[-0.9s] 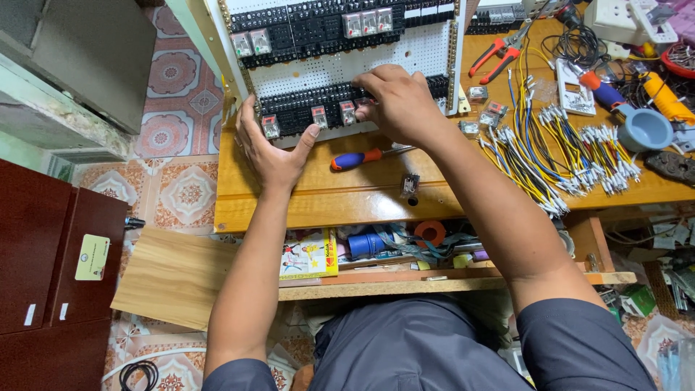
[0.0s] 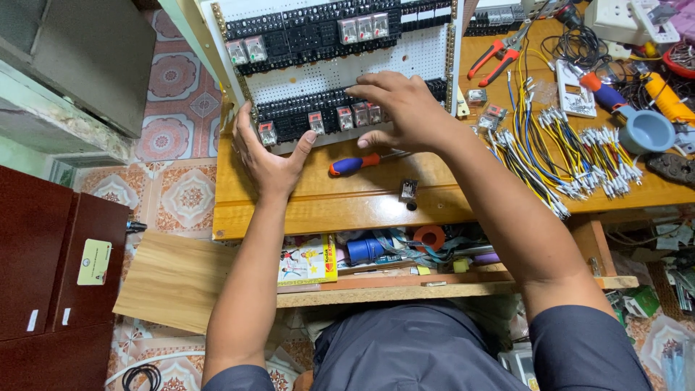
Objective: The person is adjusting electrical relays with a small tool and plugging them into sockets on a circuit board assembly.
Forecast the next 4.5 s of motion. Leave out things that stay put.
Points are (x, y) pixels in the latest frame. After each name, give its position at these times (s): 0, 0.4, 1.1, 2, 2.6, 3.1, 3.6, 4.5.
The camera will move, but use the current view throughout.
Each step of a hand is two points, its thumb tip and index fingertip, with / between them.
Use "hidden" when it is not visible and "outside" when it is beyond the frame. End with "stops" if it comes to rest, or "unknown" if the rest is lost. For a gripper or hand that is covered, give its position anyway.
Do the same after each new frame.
small clear-cased relay: (408, 190) (408, 190) (425, 176) (435, 171) (429, 162) (356, 60) (326, 32) (328, 38)
left hand: (310, 134)/(249, 105) (316, 135)/(250, 105) (315, 132)/(249, 104) (314, 132)/(248, 103) (308, 131)/(249, 104) (298, 132)/(246, 106) stops
right hand: (358, 143)/(351, 89) (424, 163)/(416, 140) (423, 191)/(423, 147) (432, 184)/(428, 147) (428, 170)/(428, 146) (359, 81)/(358, 46) (316, 44)/(326, 20) (314, 54)/(329, 31)

